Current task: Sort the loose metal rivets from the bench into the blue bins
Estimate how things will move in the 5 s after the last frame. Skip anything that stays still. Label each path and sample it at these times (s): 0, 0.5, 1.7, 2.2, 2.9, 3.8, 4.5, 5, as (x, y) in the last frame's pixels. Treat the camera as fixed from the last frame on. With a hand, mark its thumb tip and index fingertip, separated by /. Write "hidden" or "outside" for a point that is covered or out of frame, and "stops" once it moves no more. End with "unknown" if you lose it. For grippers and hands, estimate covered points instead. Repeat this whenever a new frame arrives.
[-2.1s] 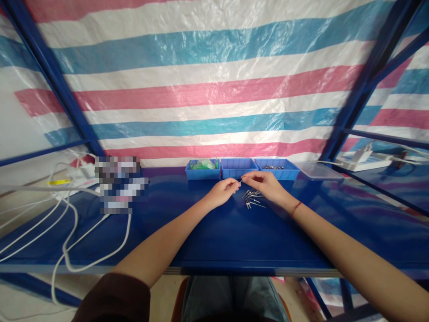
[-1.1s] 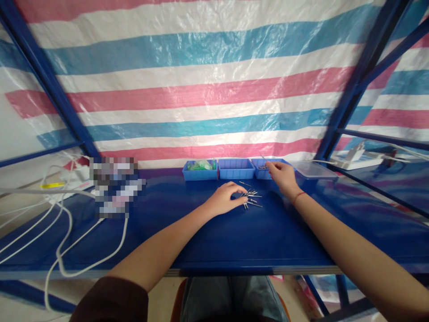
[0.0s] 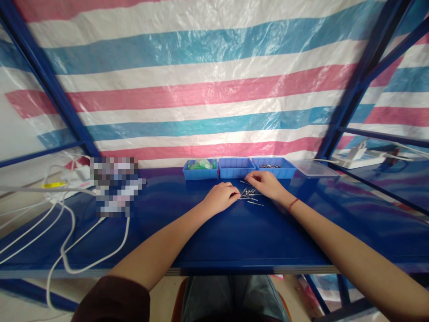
silver metal rivet: hidden (237, 182) (236, 182) (268, 159) hidden hidden hidden hidden
left hand: (240, 196)/(240, 198) (235, 184)/(237, 186) (236, 184)/(233, 184) (245, 201)/(240, 198) (234, 181)/(235, 185) (236, 181)/(236, 180) (251, 206)/(256, 203) (244, 193)/(244, 197)
right hand: (247, 178)/(246, 183) (240, 184)/(237, 186) (241, 181)/(240, 184) (270, 160)/(269, 169) (240, 182)/(238, 183) (239, 181)/(237, 183) unknown

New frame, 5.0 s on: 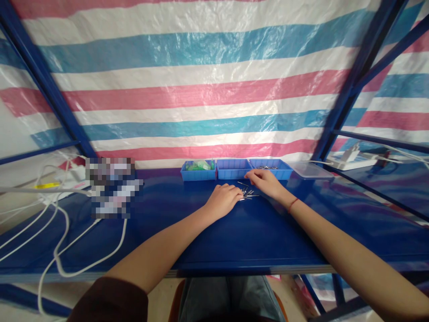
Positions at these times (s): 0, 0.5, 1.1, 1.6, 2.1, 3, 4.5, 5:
silver metal rivet: hidden (236, 182) (235, 181) (238, 172) hidden hidden hidden hidden
silver metal rivet: hidden hidden hidden hidden (237, 193) (236, 182) hidden hidden
left hand: (242, 194)/(242, 197) (235, 184)/(236, 184) (234, 184)/(235, 183) (239, 188)/(235, 183) (234, 192)/(235, 195) (234, 181)/(235, 181) (235, 194)/(239, 194) (226, 189)/(235, 184)
right hand: (247, 174)/(246, 181) (237, 180)/(237, 184) (237, 181)/(238, 181) (241, 177)/(240, 182) unknown

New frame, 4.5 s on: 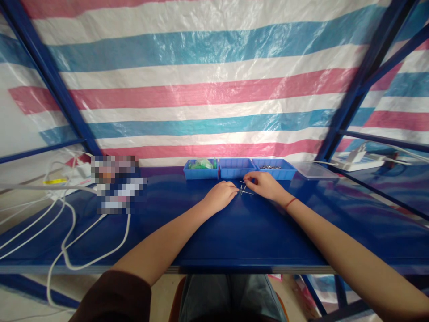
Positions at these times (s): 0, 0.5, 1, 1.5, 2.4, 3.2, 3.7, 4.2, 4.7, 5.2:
silver metal rivet: hidden hidden hidden (236, 180) (237, 180) (267, 166) hidden hidden hidden hidden
silver metal rivet: hidden hidden hidden hidden hidden hidden (237, 180) (238, 180) (236, 174) (268, 166)
left hand: (237, 193)/(242, 193) (228, 188)/(237, 183) (231, 189)/(232, 192) (234, 181)/(234, 179) (236, 182)/(236, 181) (235, 191)/(235, 193) (236, 182)/(237, 182) (238, 184)/(237, 183) (238, 183)/(236, 176) (243, 197)/(243, 198)
right hand: (247, 181)/(243, 182) (242, 190)/(237, 188) (239, 191)/(235, 187) (239, 181)/(239, 184) (239, 180)/(237, 180) (267, 161)/(263, 169) (239, 180)/(238, 181) (240, 180)/(239, 180) (242, 177)/(241, 182) (269, 161)/(267, 167)

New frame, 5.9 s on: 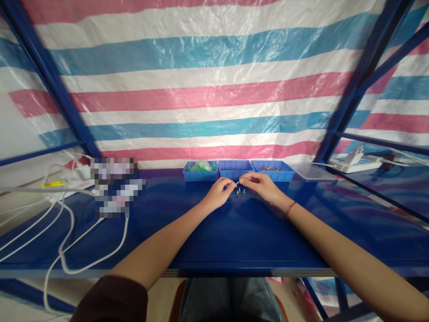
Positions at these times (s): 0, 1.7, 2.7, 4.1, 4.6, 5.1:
silver metal rivet: hidden hidden (234, 183) (249, 164) hidden hidden
silver metal rivet: hidden hidden hidden (232, 199) (233, 192) (234, 184)
left hand: (234, 184)/(236, 187) (237, 195)/(239, 197) (234, 184)/(235, 178) (232, 186)/(235, 184) (228, 192)/(227, 196) (232, 183)/(236, 185)

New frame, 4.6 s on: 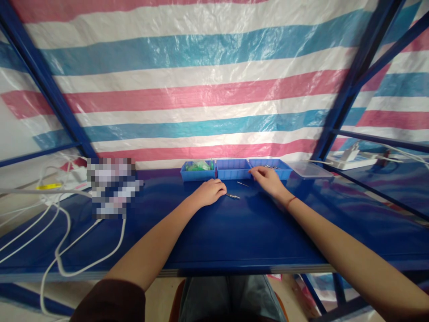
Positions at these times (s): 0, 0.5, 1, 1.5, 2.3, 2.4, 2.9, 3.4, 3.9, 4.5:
silver metal rivet: (231, 191) (231, 183) (234, 181) (234, 177) (273, 159) hidden hidden hidden hidden hidden
silver metal rivet: (235, 197) hidden hidden hidden hidden (234, 187) (233, 190) (233, 182) (232, 184) (237, 181)
left hand: (226, 191)/(225, 195) (229, 182)/(233, 184) (232, 180)/(232, 180) (231, 179)/(233, 178) (234, 194)/(237, 191) (234, 194)/(237, 192) (230, 192)/(235, 192) (233, 182)/(233, 183) (232, 179)/(232, 179) (235, 184)/(237, 186)
right hand: (251, 170)/(250, 176) (234, 188)/(232, 187) (232, 183)/(231, 189) (237, 175)/(234, 178) (273, 160)/(275, 160) (271, 162)/(272, 161) (235, 191)/(233, 193) (234, 184)/(235, 188) (232, 185)/(233, 189) (238, 177)/(243, 185)

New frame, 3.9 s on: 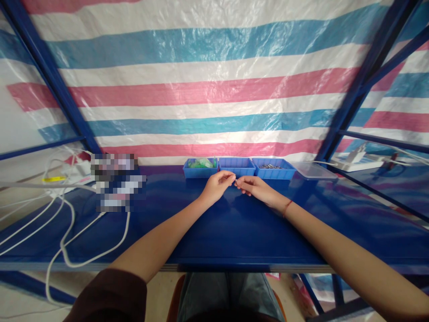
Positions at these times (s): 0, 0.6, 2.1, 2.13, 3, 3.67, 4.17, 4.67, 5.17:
silver metal rivet: (235, 182) (240, 180) (236, 180) (236, 180) (237, 177) (277, 159) hidden hidden hidden
left hand: (235, 177)/(235, 177) (238, 182)/(239, 184) (233, 181)/(236, 185) (234, 181)/(236, 185) (236, 180)/(235, 180) (238, 186)/(240, 185) (233, 178)/(233, 171) (244, 193)/(248, 189) (248, 194)/(253, 193)
right hand: (236, 183)/(236, 187) (241, 175)/(246, 183) (236, 180)/(237, 179) (236, 179)/(237, 180) (238, 177)/(237, 177) (280, 160)/(278, 166) (241, 181)/(244, 189) (211, 184)/(212, 187) (221, 186)/(223, 190)

